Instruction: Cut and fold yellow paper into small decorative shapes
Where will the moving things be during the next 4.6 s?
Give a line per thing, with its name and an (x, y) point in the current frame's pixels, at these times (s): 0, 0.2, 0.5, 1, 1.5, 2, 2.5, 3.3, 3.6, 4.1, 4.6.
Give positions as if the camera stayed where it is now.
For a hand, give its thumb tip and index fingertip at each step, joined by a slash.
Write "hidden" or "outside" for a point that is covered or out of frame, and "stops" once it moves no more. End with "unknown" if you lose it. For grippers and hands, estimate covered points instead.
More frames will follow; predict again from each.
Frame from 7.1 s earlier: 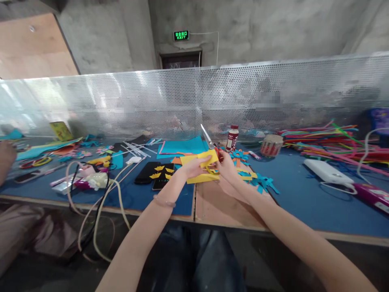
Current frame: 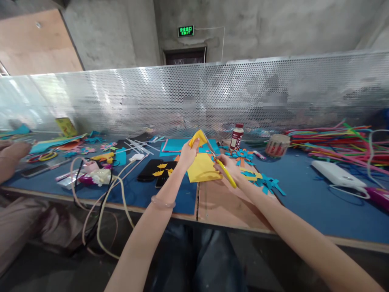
yellow and red handled scissors: (219, 162) (219, 162) (219, 162) (219, 162) (219, 162) (219, 162) (222, 164) (270, 181) (276, 184) (254, 175) (204, 167)
small folded yellow paper: hidden hidden (199, 140) (199, 139) (199, 139) (200, 139) (204, 140) (247, 147) (252, 150) (219, 149) (192, 147)
right hand: (216, 166)/(215, 162) (216, 166)/(215, 162) (216, 165)/(215, 161) (216, 165)/(216, 163) (216, 165)/(217, 164) (217, 165)/(217, 165) (220, 165)/(220, 166) (263, 181)/(262, 185) (268, 184)/(270, 192) (252, 172)/(258, 177) (203, 165)/(207, 167)

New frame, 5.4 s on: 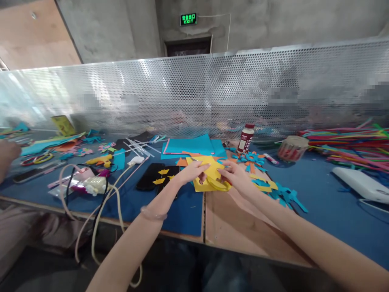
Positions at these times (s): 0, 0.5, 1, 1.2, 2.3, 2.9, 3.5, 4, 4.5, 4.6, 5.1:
small folded yellow paper: (209, 166) (206, 160) (198, 165) (201, 167) (202, 167) (203, 168) (202, 166) (200, 169) (204, 170) (204, 170) (200, 163)
left hand: (211, 166)/(206, 171) (198, 160)/(194, 168) (195, 162)/(189, 171) (195, 167)/(186, 174) (188, 157)/(188, 164) (203, 160)/(205, 163) (200, 162)/(202, 164) (203, 167)/(206, 164) (203, 167)/(206, 165) (203, 167)/(205, 165) (198, 163)/(195, 162)
right hand: (217, 170)/(219, 166) (224, 163)/(224, 165) (201, 168)/(205, 165) (205, 169)/(209, 169) (207, 169)/(206, 174) (211, 166)/(206, 162) (204, 175)/(197, 169) (203, 169)/(202, 168) (208, 167)/(205, 166) (208, 166)/(205, 166) (206, 167)/(208, 168)

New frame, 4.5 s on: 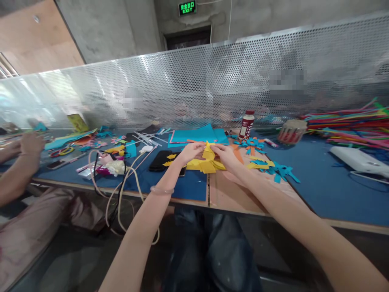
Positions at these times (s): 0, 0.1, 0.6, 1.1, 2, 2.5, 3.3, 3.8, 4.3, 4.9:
small folded yellow paper: (208, 151) (208, 151) (204, 144) (207, 149) (204, 150) (206, 150) (205, 145) (197, 147) (205, 154) (207, 150)
left hand: (207, 147)/(209, 147) (206, 147)/(209, 147) (203, 145)/(199, 144) (206, 147)/(206, 147) (205, 143)/(206, 142) (205, 146)/(205, 145) (205, 144)/(207, 144) (193, 142)/(194, 145) (198, 140)/(196, 139) (206, 148)/(207, 150)
right hand: (211, 147)/(208, 148) (211, 146)/(209, 148) (209, 148)/(212, 149) (213, 146)/(212, 145) (212, 148)/(208, 147) (212, 150)/(210, 149) (213, 145)/(213, 144) (208, 158)/(206, 148) (210, 152)/(209, 149) (212, 148)/(211, 146)

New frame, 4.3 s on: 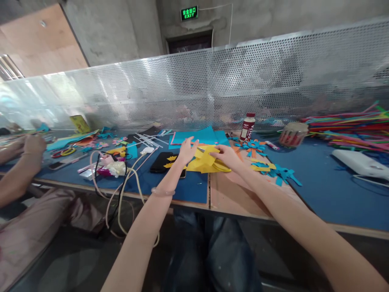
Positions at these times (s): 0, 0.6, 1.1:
left hand: (198, 142)/(197, 141) (207, 150)/(208, 152) (201, 142)/(203, 146)

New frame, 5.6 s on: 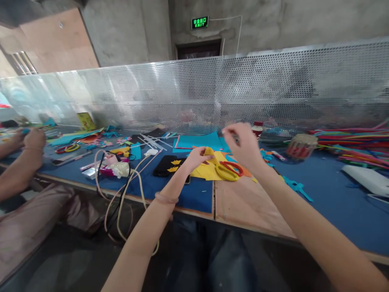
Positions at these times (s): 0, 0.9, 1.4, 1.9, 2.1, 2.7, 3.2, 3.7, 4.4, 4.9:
small folded yellow paper: (208, 152) (209, 154) (210, 153) (211, 152) (211, 152) (212, 152) (213, 153) (218, 148) (223, 153) (222, 154)

